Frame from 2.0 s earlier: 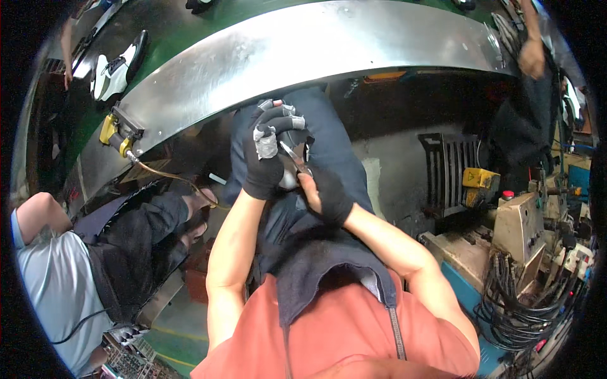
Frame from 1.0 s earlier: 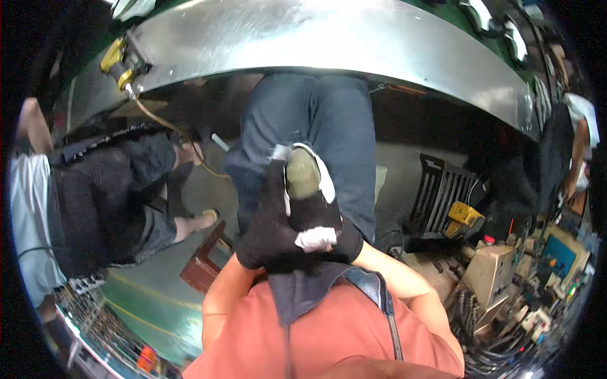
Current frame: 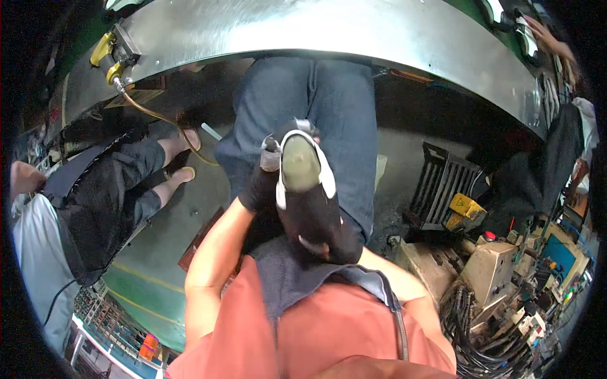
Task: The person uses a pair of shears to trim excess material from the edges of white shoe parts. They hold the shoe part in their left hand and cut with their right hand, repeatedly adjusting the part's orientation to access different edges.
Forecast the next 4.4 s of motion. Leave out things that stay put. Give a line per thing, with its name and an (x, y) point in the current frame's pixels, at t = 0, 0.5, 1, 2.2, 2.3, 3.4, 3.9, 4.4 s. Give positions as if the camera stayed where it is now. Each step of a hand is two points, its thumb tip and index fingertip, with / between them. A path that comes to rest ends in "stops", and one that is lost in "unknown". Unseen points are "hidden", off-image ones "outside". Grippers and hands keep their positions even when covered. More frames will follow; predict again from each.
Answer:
metal lasting pliers: hidden (329, 121) (358, 137) (332, 147) (333, 159) (339, 185) (323, 189) (388, 187)
black and white shoe: (308, 189) (308, 143) (326, 140) (305, 144) (315, 141) (325, 137) (327, 139) (340, 139)
left hand: (316, 160)/(304, 124) (299, 127)/(291, 107) (318, 164)/(309, 128) (306, 136)/(295, 108) (308, 153)/(302, 121) (322, 182)/(300, 142) (319, 200)/(302, 155) (328, 163)/(315, 131)
right hand: (311, 244)/(301, 219) (339, 110)/(328, 147) (370, 131)/(350, 143) (359, 173)/(378, 160) (344, 176)/(352, 165) (345, 201)/(353, 198) (342, 214)/(352, 202) (394, 204)/(383, 213)

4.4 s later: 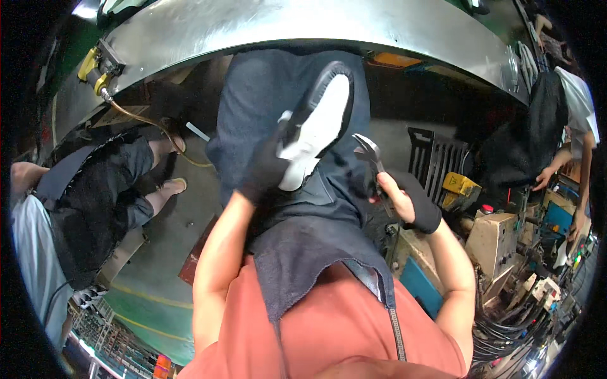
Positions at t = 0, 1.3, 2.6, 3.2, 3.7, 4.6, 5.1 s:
metal lasting pliers: (372, 161) (330, 140) (327, 125) (316, 141) (319, 127) (337, 127) (340, 114)
black and white shoe: (318, 121) (296, 110) (303, 105) (294, 111) (308, 112) outside outside
left hand: (309, 145)/(293, 117) (261, 97)/(289, 98) (294, 116)/(286, 91) (269, 99)/(278, 91) (318, 127)/(295, 93) outside outside
right hand: (379, 176)/(371, 188) (342, 157)/(343, 158) (339, 136)/(352, 133) (331, 153)/(346, 149) (339, 142)/(346, 137) (344, 128)/(328, 136) (342, 117)/(329, 130)

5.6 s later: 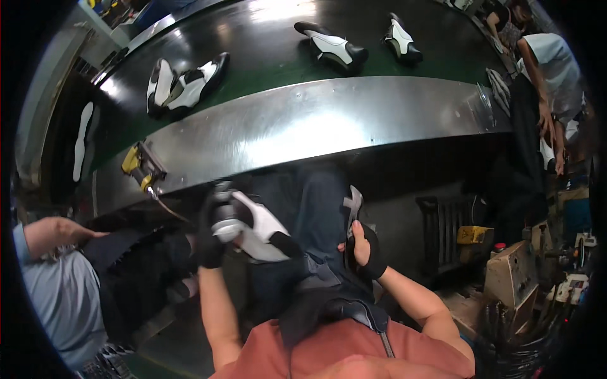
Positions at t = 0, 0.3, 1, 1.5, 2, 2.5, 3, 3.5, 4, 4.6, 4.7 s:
metal lasting pliers: (353, 213) (329, 246) (320, 243) (297, 223) (310, 218) (306, 229) (313, 227) (321, 225) (330, 217) (329, 233) (333, 227)
black and white shoe: (258, 230) (293, 241) (292, 244) (288, 225) (298, 229) (296, 236) (285, 281) (302, 229) (309, 231) (314, 220) (312, 222)
left hand: (232, 219)/(227, 195) (289, 195)/(297, 199) (275, 206)/(296, 202) (273, 186)/(289, 186) (290, 186)/(300, 185) (271, 193)/(298, 196) (302, 312)/(281, 249) (287, 230)/(281, 219) (306, 239)/(294, 221) (302, 214)/(287, 197) (304, 213)/(288, 197)
right hand: (354, 223)/(341, 234) (339, 260)/(324, 271) (332, 247)/(320, 257) (299, 239)/(300, 240) (311, 235)/(311, 243) (312, 238)/(308, 254) (324, 314)/(312, 302) (326, 248)/(325, 268) (330, 206)/(325, 219) (335, 235)/(348, 243) (339, 230)/(354, 241)

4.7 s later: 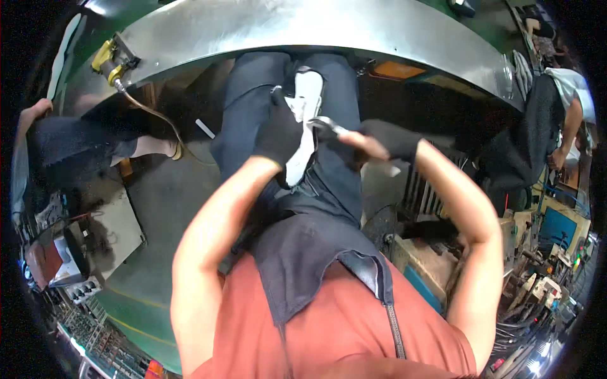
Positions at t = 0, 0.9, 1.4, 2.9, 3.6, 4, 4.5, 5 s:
metal lasting pliers: (332, 130) (315, 156) (302, 160) (319, 141) (311, 154) (324, 123) (330, 125) (309, 138)
black and white shoe: (303, 123) (311, 118) (315, 119) (308, 107) (290, 110) (309, 112) (293, 115) (302, 114)
left hand: (294, 112)/(278, 92) (288, 145)/(295, 139) (305, 165)/(302, 143) (309, 157)/(287, 123) (278, 125)/(274, 99) (320, 145)/(287, 99) (301, 111)/(281, 95) (314, 145)/(284, 97)
right hand: (340, 134)/(353, 153) (325, 171)/(336, 169) (320, 170)/(327, 164) (332, 145)/(346, 135) (327, 159)/(337, 154) (345, 134)/(362, 131) (349, 131)/(359, 126) (333, 152)/(354, 142)

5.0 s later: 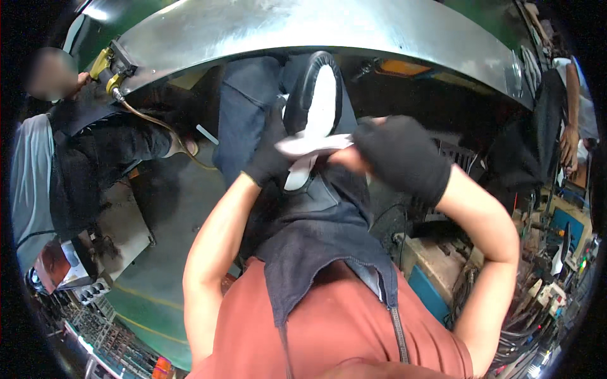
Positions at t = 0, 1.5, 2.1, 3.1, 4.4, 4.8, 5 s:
metal lasting pliers: (318, 144) (341, 120) (349, 121) (321, 136) hidden hidden (338, 133)
black and white shoe: (313, 114) outside outside outside outside outside hidden
black and white shoe: hidden outside outside (301, 110) (303, 177) (302, 175) (285, 109)
left hand: (324, 149)/(293, 99) outside (173, 28)/(176, 18) (295, 74)/(321, 83) (272, 143)/(287, 120) (277, 139)/(285, 125) (268, 110)/(275, 96)
right hand: (342, 161)/(365, 149) (343, 121)/(338, 143) (353, 125)/(345, 130) (337, 142)/(313, 166) (320, 212)/(322, 197) (323, 214)/(326, 193) (326, 161)/(326, 171)

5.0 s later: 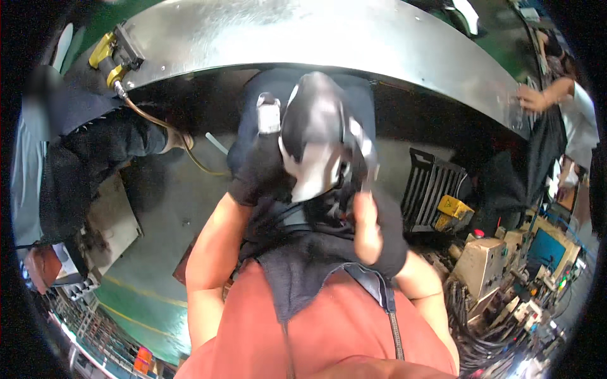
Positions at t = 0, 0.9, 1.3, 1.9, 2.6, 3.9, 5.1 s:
metal lasting pliers: (360, 166) (337, 161) (378, 159) (354, 187) (376, 198) (324, 192) (339, 175)
black and white shoe: (313, 137) (327, 149) (327, 141) (326, 154) (304, 182) (304, 122) (331, 139)
left hand: (291, 132)/(297, 116) (314, 170)/(314, 138) (333, 136)/(313, 111) (312, 191)/(307, 175) (280, 215)/(264, 163) (299, 161)/(278, 134) (304, 131)/(324, 130)
right hand: (349, 193)/(345, 199) (346, 175)/(354, 176) (384, 172)/(390, 177) (362, 202)/(358, 208) (382, 211)/(375, 223) (337, 202)/(350, 195) (351, 178)/(332, 196)

